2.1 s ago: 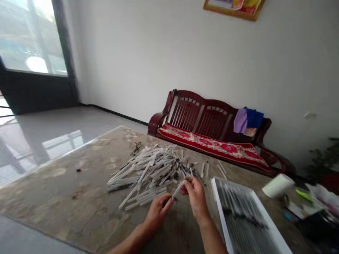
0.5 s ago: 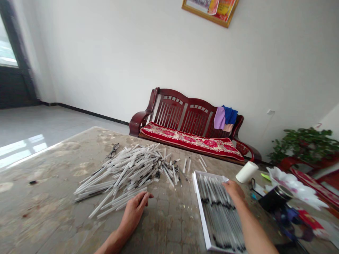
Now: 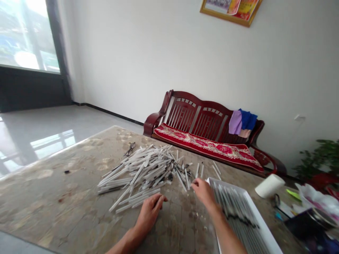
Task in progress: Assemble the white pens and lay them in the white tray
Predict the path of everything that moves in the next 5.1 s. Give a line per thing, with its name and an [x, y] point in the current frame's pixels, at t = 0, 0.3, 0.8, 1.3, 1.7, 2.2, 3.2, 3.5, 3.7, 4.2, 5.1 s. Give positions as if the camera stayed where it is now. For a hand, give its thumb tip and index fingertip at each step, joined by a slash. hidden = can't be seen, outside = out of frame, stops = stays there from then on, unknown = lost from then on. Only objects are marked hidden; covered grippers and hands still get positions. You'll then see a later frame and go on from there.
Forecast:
translucent white pen: [182, 182] [180, 183] [166, 205] [150, 189] [152, 187] [151, 187] [151, 188] [153, 188] [154, 189] [157, 191] [158, 192]
thin pen refill with dark tip: hidden hidden hidden hidden hidden [176, 196] [181, 187] [185, 180] [181, 183] [173, 191] [173, 192]
left hand: [165, 195]/[167, 203] [163, 196]/[166, 195] [164, 202]/[170, 200] [159, 190]/[161, 193] [160, 190]/[162, 194] [154, 185]/[155, 187] [153, 188]/[152, 186] [155, 188]/[153, 187] [158, 189]/[155, 187] [161, 190]/[158, 189] [163, 192]/[159, 191]
right hand: [195, 184]/[194, 185] [186, 189]/[185, 190] [171, 197]/[170, 206] [178, 174]/[174, 172] [177, 170]/[174, 171] [175, 195]/[169, 194] [199, 178]/[196, 174] [186, 181]/[184, 179] [184, 182]/[181, 183] [173, 192]/[174, 191] [172, 192]/[172, 192]

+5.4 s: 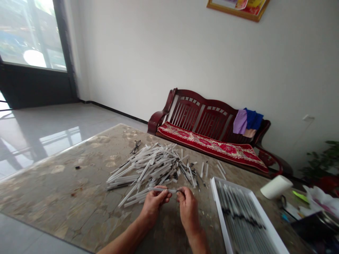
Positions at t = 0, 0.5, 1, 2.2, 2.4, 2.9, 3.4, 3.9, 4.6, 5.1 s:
translucent pen cap: hidden hidden hidden hidden hidden hidden hidden [189, 182] [187, 189] [182, 192]
left hand: [169, 190]/[166, 190] [172, 193]/[168, 192] [171, 192]/[168, 192] [171, 191]/[168, 192] [173, 193]/[169, 193] [166, 185]/[164, 188] [166, 185]/[166, 188] [172, 194]/[174, 190] [163, 184]/[166, 184] [164, 185]/[167, 187]
right hand: [179, 191]/[177, 192] [180, 190]/[178, 198] [181, 190]/[178, 202] [179, 192]/[176, 203] [180, 191]/[177, 203] [191, 179]/[190, 179] [181, 174]/[177, 172] [188, 183]/[186, 181] [184, 191]/[184, 189] [182, 194]/[180, 192]

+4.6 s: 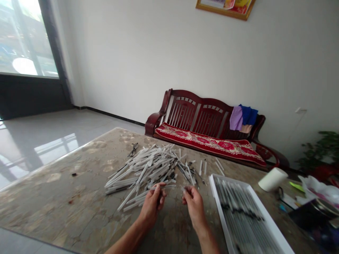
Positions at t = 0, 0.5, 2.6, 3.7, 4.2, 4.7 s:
translucent white pen: hidden hidden hidden [192, 176] [162, 192] [163, 191]
left hand: [161, 184]/[165, 185] [162, 185]/[166, 187] [175, 202]/[177, 199] [171, 200]/[175, 199] [167, 188]/[167, 195] [165, 187]/[165, 190]
right hand: [183, 190]/[183, 188] [180, 193]/[179, 191] [234, 227]/[234, 233] [191, 181]/[193, 180] [181, 185]/[180, 189] [188, 183]/[188, 181]

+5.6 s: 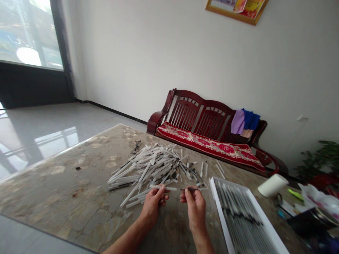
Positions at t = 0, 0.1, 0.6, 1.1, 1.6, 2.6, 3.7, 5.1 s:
thin pen refill with dark tip: [190, 189] [188, 190] [188, 184] [187, 185] [187, 186] [182, 191] [181, 193] [179, 196]
left hand: [166, 185]/[166, 188] [167, 186]/[166, 189] [163, 184]/[161, 186] [167, 185]/[165, 186] [167, 186]/[167, 187] [169, 188]/[168, 188] [169, 189]/[168, 189] [172, 190]/[169, 191]
right hand: [187, 188]/[186, 189] [185, 189]/[184, 190] [185, 185]/[184, 183] [194, 178]/[191, 177] [184, 185]/[186, 186] [181, 191]/[181, 192] [180, 193]/[180, 193] [181, 195]/[177, 200]

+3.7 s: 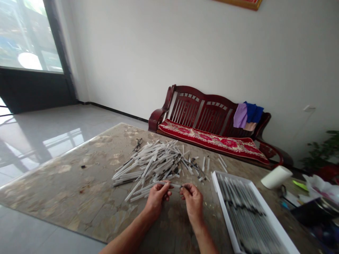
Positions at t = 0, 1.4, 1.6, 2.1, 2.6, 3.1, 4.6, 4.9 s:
right hand: [182, 186]/[182, 187] [183, 188]/[179, 194] [183, 188]/[180, 197] [182, 189]/[179, 195] [186, 185]/[180, 196] [205, 181]/[198, 179] [182, 190]/[183, 190] [182, 191]/[182, 190]

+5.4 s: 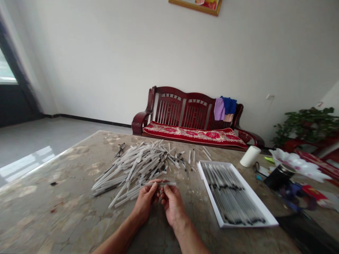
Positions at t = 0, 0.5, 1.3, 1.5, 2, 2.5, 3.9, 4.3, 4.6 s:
translucent white pen: [163, 184] [213, 171] hidden hidden hidden hidden hidden hidden hidden
translucent white pen: hidden hidden [173, 162] [174, 163] [166, 177] [159, 187] [150, 183] [153, 183] [158, 183]
thin pen refill with dark tip: hidden hidden hidden hidden hidden hidden [185, 176] [169, 169] [165, 173]
left hand: [158, 183]/[162, 182] [166, 190]/[167, 186] [163, 189]/[165, 188] [164, 190]/[166, 188] [159, 188]/[158, 177] [159, 188]/[161, 186] [152, 181]/[154, 182] [158, 187]/[160, 189] [159, 188]/[161, 193]
right hand: [165, 185]/[163, 184] [211, 164]/[213, 169] [177, 167]/[179, 167] [179, 167]/[180, 166] [176, 181]/[176, 181] [166, 190]/[163, 185] [187, 173]/[186, 172] [170, 167]/[169, 168] [168, 169]/[166, 171]

